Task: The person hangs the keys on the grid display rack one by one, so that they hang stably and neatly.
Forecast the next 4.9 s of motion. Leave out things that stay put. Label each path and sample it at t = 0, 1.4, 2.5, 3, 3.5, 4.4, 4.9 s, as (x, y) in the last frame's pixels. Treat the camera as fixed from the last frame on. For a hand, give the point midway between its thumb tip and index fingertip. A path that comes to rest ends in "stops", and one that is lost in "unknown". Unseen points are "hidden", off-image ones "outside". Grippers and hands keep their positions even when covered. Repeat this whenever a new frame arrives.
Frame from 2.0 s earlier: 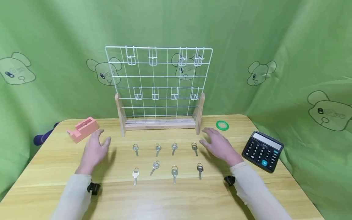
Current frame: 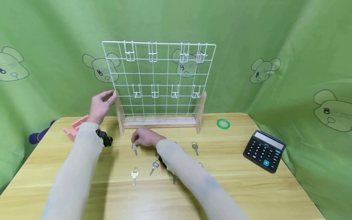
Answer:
silver key with ring: (135, 149) (137, 137) (138, 115) (139, 106) (135, 93) (131, 65) (131, 62)
right hand: (143, 143) (145, 134) (146, 108) (146, 99) (143, 87) (139, 58) (139, 55)

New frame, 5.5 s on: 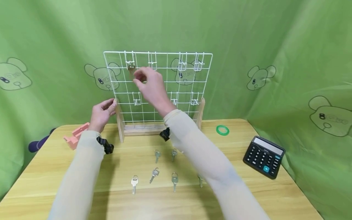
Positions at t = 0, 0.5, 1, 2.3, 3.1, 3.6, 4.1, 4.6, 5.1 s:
silver key with ring: (157, 155) (157, 155) (157, 155) (158, 154) (158, 155) (156, 152) (155, 145) (156, 143) (154, 138)
right hand: (144, 79) (153, 108) (164, 129) (163, 148) (166, 150) (164, 145) (164, 141) (164, 137) (164, 132)

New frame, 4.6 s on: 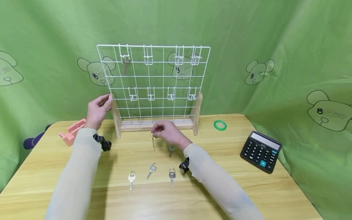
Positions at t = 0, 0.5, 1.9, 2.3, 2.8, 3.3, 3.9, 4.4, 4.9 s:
silver key with ring: (153, 140) (151, 134) (152, 115) (150, 106) (151, 94) (150, 74) (152, 66) (151, 67) (149, 66)
right hand: (161, 133) (161, 128) (161, 108) (160, 98) (160, 85) (159, 68) (160, 57) (160, 58) (163, 64)

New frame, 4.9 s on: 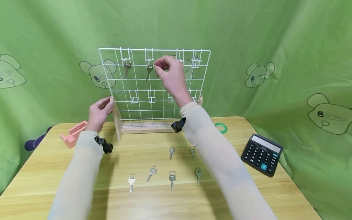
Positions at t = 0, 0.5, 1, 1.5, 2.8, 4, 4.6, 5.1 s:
silver key with ring: (172, 152) (172, 152) (172, 152) (172, 152) (172, 151) (174, 149) (172, 144) (172, 140)
right hand: (163, 67) (167, 95) (175, 111) (181, 124) (182, 146) (181, 143) (181, 138) (181, 134)

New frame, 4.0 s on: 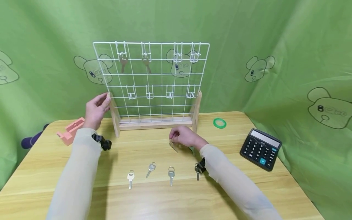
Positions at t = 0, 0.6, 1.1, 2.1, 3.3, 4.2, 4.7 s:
silver key with ring: (173, 146) (171, 140) (171, 137) (173, 119) (180, 87) (182, 69) (182, 63)
right hand: (180, 139) (180, 134) (180, 131) (182, 113) (190, 81) (191, 61) (192, 55)

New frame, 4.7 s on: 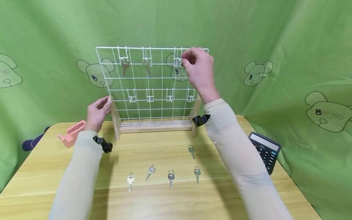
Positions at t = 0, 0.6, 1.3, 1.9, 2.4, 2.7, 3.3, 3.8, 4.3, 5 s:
right hand: (191, 59) (191, 63) (193, 83) (195, 106) (196, 122) (199, 129) (200, 140) (200, 144) stops

